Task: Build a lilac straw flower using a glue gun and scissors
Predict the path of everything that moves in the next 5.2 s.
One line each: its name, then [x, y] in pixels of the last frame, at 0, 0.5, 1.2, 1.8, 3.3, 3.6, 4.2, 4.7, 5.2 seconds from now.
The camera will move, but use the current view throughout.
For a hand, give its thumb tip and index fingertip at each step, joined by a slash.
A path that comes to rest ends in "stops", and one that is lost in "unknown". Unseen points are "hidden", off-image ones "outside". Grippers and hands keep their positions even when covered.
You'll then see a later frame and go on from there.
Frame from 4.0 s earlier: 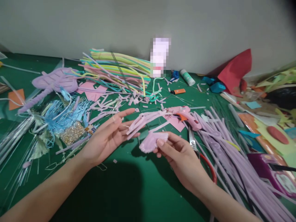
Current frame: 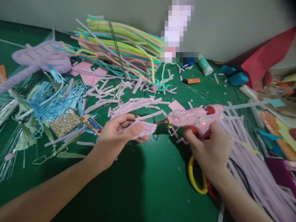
lilac pipe-cleaner flower on green wire stem: [136, 117] [137, 117] [137, 117] [138, 117] [140, 121] [140, 121] [139, 122] stops
pink glue gun: [197, 118] [197, 118] [197, 118] [197, 118] [190, 108] stops
left hand: [145, 124]/[140, 123] [144, 124]/[141, 122] [145, 124]/[141, 123] [146, 124]/[141, 122] [150, 128]/[148, 125] [150, 128]/[148, 126] [147, 121]/[147, 128] [147, 123]/[147, 126] [146, 124]/[146, 126]
right hand: [187, 128]/[203, 137] [188, 128]/[204, 137] [189, 128]/[204, 137] [188, 128]/[203, 137] [166, 129]/[164, 133] [166, 132]/[165, 134] [165, 134]/[163, 136] [162, 137]/[159, 139] [157, 139]/[155, 139]

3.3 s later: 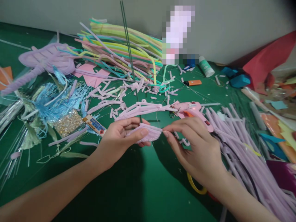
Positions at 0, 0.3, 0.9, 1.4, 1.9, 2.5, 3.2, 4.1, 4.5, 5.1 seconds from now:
left hand: [152, 129]/[150, 126] [152, 129]/[149, 127] [149, 122]/[148, 129] [149, 124]/[148, 127] [148, 125]/[148, 127] [148, 127]/[148, 128] [149, 128]/[149, 128] [155, 134]/[151, 127] [154, 134]/[150, 128] [157, 140]/[152, 125]
right hand: [168, 131]/[165, 134] [168, 133]/[166, 135] [167, 135]/[165, 137] [163, 138]/[161, 140] [159, 140]/[156, 140] [154, 142]/[153, 138] [158, 139]/[156, 141] [157, 139]/[156, 142] [157, 137]/[157, 142] [160, 137]/[158, 139]

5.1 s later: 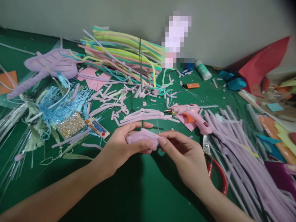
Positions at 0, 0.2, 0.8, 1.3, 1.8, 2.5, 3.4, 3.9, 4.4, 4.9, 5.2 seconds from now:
lilac pipe-cleaner flower on green wire stem: [142, 126] [141, 125] [141, 126] [142, 127] [146, 130] [152, 131] [155, 132] [152, 128] [128, 104] [136, 129] [142, 129]
left hand: [158, 141]/[152, 127] [156, 138]/[150, 128] [157, 141]/[151, 131] [158, 141]/[151, 131] [160, 147]/[153, 135] [160, 145]/[154, 143] [161, 150]/[155, 148] [158, 142]/[152, 129] [130, 112]/[128, 111] [132, 120]/[124, 98] [123, 106]/[131, 113]
right hand: [160, 139]/[159, 140] [163, 138]/[162, 139] [159, 142]/[161, 141] [159, 143]/[160, 143] [159, 140]/[161, 146] [156, 140]/[159, 145] [165, 133]/[156, 135] [168, 131]/[158, 131] [184, 117]/[162, 123] [156, 156]/[152, 137] [157, 158]/[163, 138]

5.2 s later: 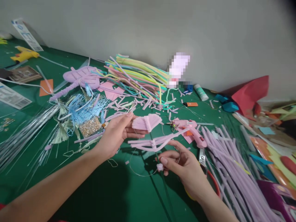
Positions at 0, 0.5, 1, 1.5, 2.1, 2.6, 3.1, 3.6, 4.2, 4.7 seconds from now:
lilac pipe-cleaner flower on green wire stem: [150, 134] [151, 140] [153, 141] [155, 143] [157, 142] [158, 143] [157, 143] [157, 142] [155, 142] [158, 141]
left hand: [140, 115]/[143, 121] [148, 125]/[147, 129] [140, 117]/[148, 127] [159, 155]/[155, 154] [159, 148]/[154, 140] [162, 151]/[156, 141] [163, 147]/[159, 151] [163, 148]/[162, 142] [158, 137]/[157, 139] [160, 140]/[161, 143]
right hand: [161, 159]/[165, 145] [162, 154]/[159, 157] [166, 148]/[158, 151] [160, 153]/[158, 148] [154, 163]/[157, 152] [155, 166]/[162, 150] [154, 162]/[159, 151] [167, 149]/[163, 143] [170, 148]/[169, 142] [179, 138]/[177, 138]

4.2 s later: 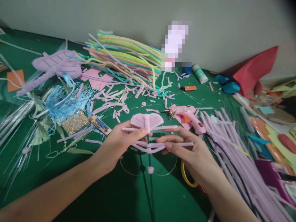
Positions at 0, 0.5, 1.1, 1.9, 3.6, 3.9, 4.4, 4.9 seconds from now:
lilac pipe-cleaner flower on green wire stem: [148, 134] [151, 133] [152, 133] [157, 121] [153, 133] [153, 137] stops
left hand: [151, 128]/[151, 131] [154, 132]/[155, 134] [155, 132]/[153, 135] [123, 110]/[163, 124] [156, 133]/[156, 124] [154, 138]/[155, 128] [155, 142]/[150, 137] [160, 131]/[154, 136]
right hand: [165, 140]/[164, 132] [175, 128]/[173, 127] [174, 123]/[172, 122] [140, 147]/[158, 125] [157, 133]/[159, 132] [152, 141]/[152, 139] [155, 137]/[158, 137] [153, 143]/[153, 144]

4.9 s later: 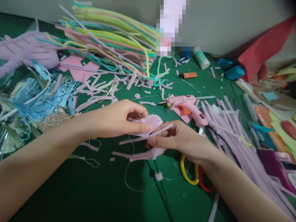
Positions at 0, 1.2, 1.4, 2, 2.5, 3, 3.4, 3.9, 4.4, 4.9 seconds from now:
lilac pipe-cleaner flower on green wire stem: [148, 137] [150, 136] [150, 138] [149, 138] [148, 137] [148, 134] [149, 136] [148, 138] [152, 137] [156, 138]
left hand: [155, 128]/[148, 134] [157, 129]/[151, 132] [156, 133]/[148, 134] [154, 142]/[151, 137] [157, 139]/[149, 136] [158, 133]/[145, 134] [155, 135]/[151, 137] [161, 138]/[153, 137] [161, 132]/[158, 120] [147, 149]/[138, 152]
right hand: [146, 143]/[147, 143] [145, 142]/[144, 141] [152, 148]/[149, 147] [160, 129]/[162, 132] [168, 128]/[163, 132] [166, 113]/[154, 134] [161, 117]/[152, 135] [153, 127]/[156, 138] [159, 136]/[157, 140] [156, 143]/[155, 134]

